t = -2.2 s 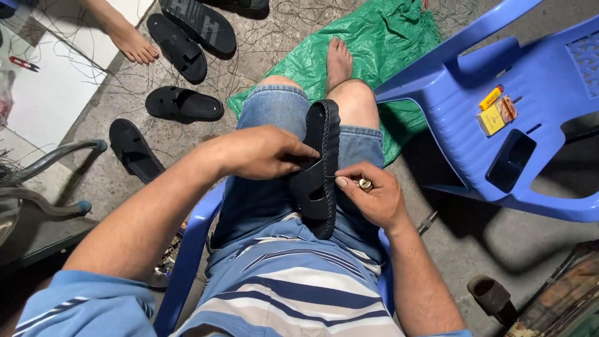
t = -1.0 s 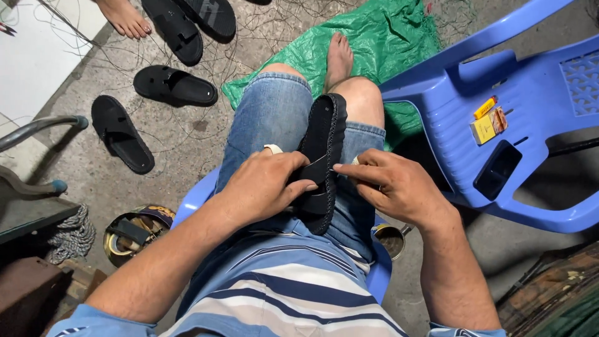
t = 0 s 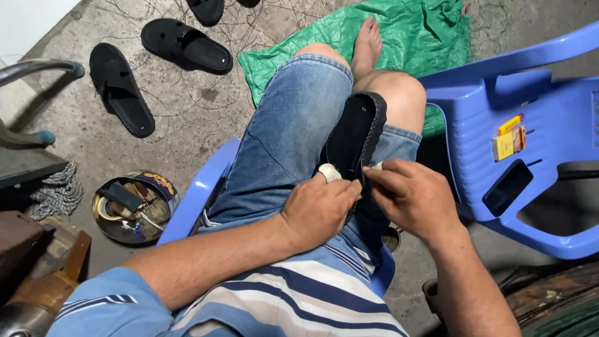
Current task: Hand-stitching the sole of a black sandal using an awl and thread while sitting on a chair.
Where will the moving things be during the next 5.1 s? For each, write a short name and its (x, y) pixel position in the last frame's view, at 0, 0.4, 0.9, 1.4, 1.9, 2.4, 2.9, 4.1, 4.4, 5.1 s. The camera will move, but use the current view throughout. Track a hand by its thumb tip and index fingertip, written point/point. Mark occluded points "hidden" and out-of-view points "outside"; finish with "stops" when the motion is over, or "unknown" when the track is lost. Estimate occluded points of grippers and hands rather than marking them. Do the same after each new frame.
black sandal: (353, 153) (353, 164) (366, 164) (363, 167) (364, 166) (366, 169) (361, 166) (362, 169) (354, 160) (363, 168)
brass-tipped stitching awl: (373, 168) (380, 173) (385, 173) (383, 177) (391, 185) (400, 194) (534, 217) (404, 189) (400, 186) (390, 170)
black stitching thread: (339, 169) (334, 173) (371, 175) (372, 179) (373, 184) (373, 188) (455, 187) (377, 174) (374, 169) hidden
left hand: (349, 200)/(361, 185) (301, 177)/(308, 172) (359, 179)/(372, 171) (346, 176)/(369, 163) (360, 167)/(382, 159) (364, 186)/(367, 180) (354, 186)/(359, 184) (343, 161)/(353, 147) (330, 153)/(354, 142) (358, 183)/(361, 154)
right hand: (373, 192)/(366, 175) (378, 190)/(367, 174) (377, 189)/(371, 173) (375, 193)/(368, 174) (430, 206)/(408, 172) (377, 188)/(375, 188) (502, 206)/(498, 194) (384, 175)/(380, 168) (380, 172)/(377, 166) (391, 188)/(375, 172)

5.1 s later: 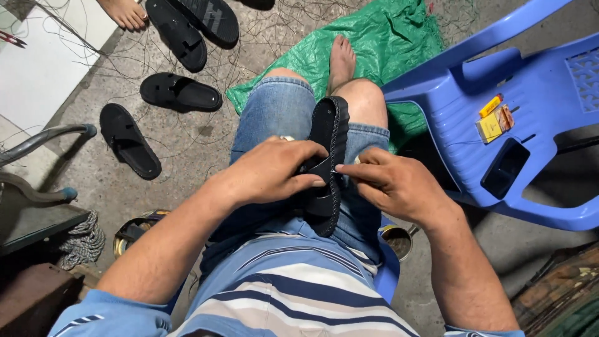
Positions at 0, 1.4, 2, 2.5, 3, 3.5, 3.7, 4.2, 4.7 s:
brass-tipped stitching awl: (353, 164) (346, 165) (373, 171) (396, 176) (360, 181) (594, 192) (389, 151) (370, 174) (372, 186)
black stitching thread: hidden (328, 167) hidden hidden (343, 177) (343, 172) (343, 170) (344, 165) (343, 176)
left hand: (323, 180)/(325, 154) (313, 168)/(323, 162) (304, 163)/(336, 158) (340, 172)/(338, 166) (327, 183)/(332, 178) (307, 179)/(324, 163) (295, 163)/(298, 159) (312, 150)/(331, 135) (304, 154)/(323, 142)
right hand: (357, 181)/(340, 169) (340, 180)/(334, 168) (374, 192)/(356, 167) (372, 185)/(372, 148) (346, 182)/(352, 177) (578, 165)/(581, 161) (367, 180)/(366, 156) (346, 167)/(346, 161) (348, 182)/(345, 174)

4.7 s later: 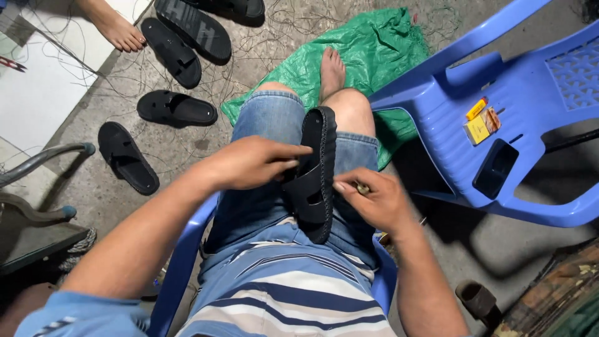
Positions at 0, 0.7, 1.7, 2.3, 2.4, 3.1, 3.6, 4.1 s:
brass-tipped stitching awl: (361, 188) (346, 161) (334, 164) (339, 165) (340, 165) (342, 173) (344, 179) hidden
left hand: (293, 160)/(312, 147) (313, 184)/(311, 163) (315, 193)/(319, 187) (305, 164)/(316, 157) (304, 166)/(307, 148) (337, 187)/(343, 161) (319, 188)/(319, 181) (302, 190)/(312, 183)
right hand: (338, 185)/(334, 177) (346, 178)/(332, 168) (336, 183)/(326, 170) (341, 187)/(328, 169) (337, 186)/(328, 168) (387, 190)/(359, 162) (335, 185)/(336, 175) (439, 161)/(450, 153)

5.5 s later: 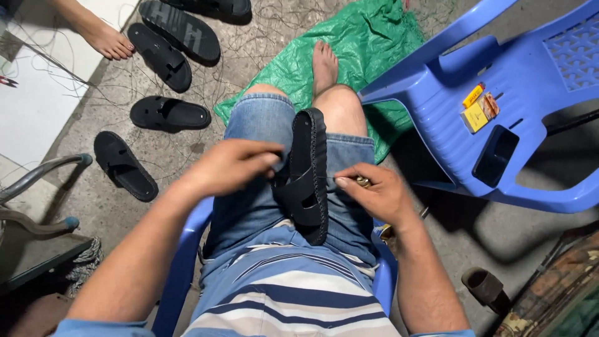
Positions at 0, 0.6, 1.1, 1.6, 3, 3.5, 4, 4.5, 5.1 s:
brass-tipped stitching awl: (362, 182) (515, 169) hidden hidden hidden (362, 180) (369, 180) (364, 175) (362, 191)
left hand: (270, 161)/(283, 153) (210, 162)/(208, 161) (211, 167)/(209, 162) (210, 160)/(209, 156) (312, 195)/(308, 145) (309, 190)/(311, 159) (304, 188)/(311, 159) (306, 189)/(309, 162) (307, 189)/(307, 181)
right hand: (342, 183)/(338, 176) (488, 160)/(515, 159) (484, 148)/(527, 149) (485, 149)/(527, 147) (472, 160)/(498, 150) (342, 181)/(346, 167) (357, 165)/(359, 157) (339, 199)/(351, 165) (345, 189)/(346, 181)

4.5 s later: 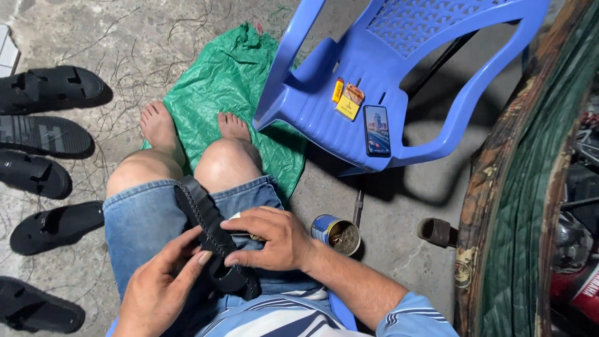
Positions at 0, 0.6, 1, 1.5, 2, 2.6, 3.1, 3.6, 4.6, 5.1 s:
black sandal: (215, 239) (215, 238) (214, 237) (224, 237) (227, 236) (223, 221) (224, 233) stops
brass-tipped stitching awl: (243, 227) (253, 239) (257, 233) (257, 235) (261, 231) (237, 256) (246, 268) (239, 257) (222, 235) (224, 234)
left hand: (205, 259)/(200, 230) (204, 260)/(205, 250) (205, 259)/(205, 249) (208, 261)/(208, 248) (203, 268)/(208, 251) (209, 260)/(200, 230) (212, 268)/(205, 237) (203, 268)/(197, 250) (201, 266)/(193, 254) (200, 265)/(192, 255)
right hand: (228, 262)/(225, 225) (234, 246)/(233, 237) (238, 240)/(235, 231) (236, 240)/(234, 232) (240, 237)/(235, 230) (227, 264)/(221, 236) (233, 275)/(225, 242) (260, 267)/(253, 248) (235, 253)/(213, 248) (237, 253)/(214, 247)

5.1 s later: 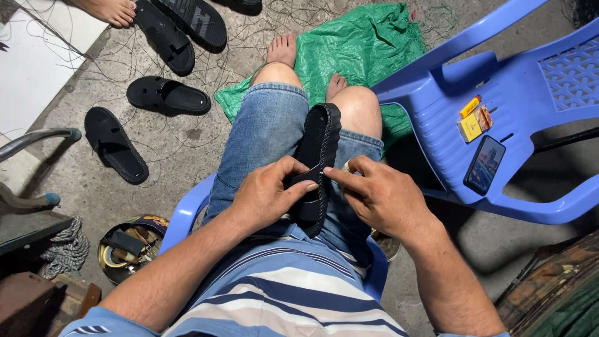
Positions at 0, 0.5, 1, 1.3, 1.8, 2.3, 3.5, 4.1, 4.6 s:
black sandal: (314, 169) (316, 163) (310, 168) (329, 165) (312, 166) stops
brass-tipped stitching awl: (344, 168) (343, 169) (344, 167) (353, 167) (340, 173) (335, 168) (365, 187) (358, 186) (357, 185)
left hand: (311, 182)/(306, 170) (320, 188)/(313, 178) (298, 184)/(306, 172) (260, 185)/(266, 188) (314, 174)/(323, 172) (298, 165)/(305, 154) (316, 176)/(319, 172) (310, 187)/(314, 182) (310, 186)/(314, 181)
right hand: (346, 190)/(329, 174) (340, 194)/(325, 168) (344, 180)/(335, 162) (352, 180)/(342, 163) (337, 196)/(325, 175) (330, 187)/(324, 166) (341, 178)/(340, 179) (337, 185)/(335, 179) (333, 183)/(333, 175)

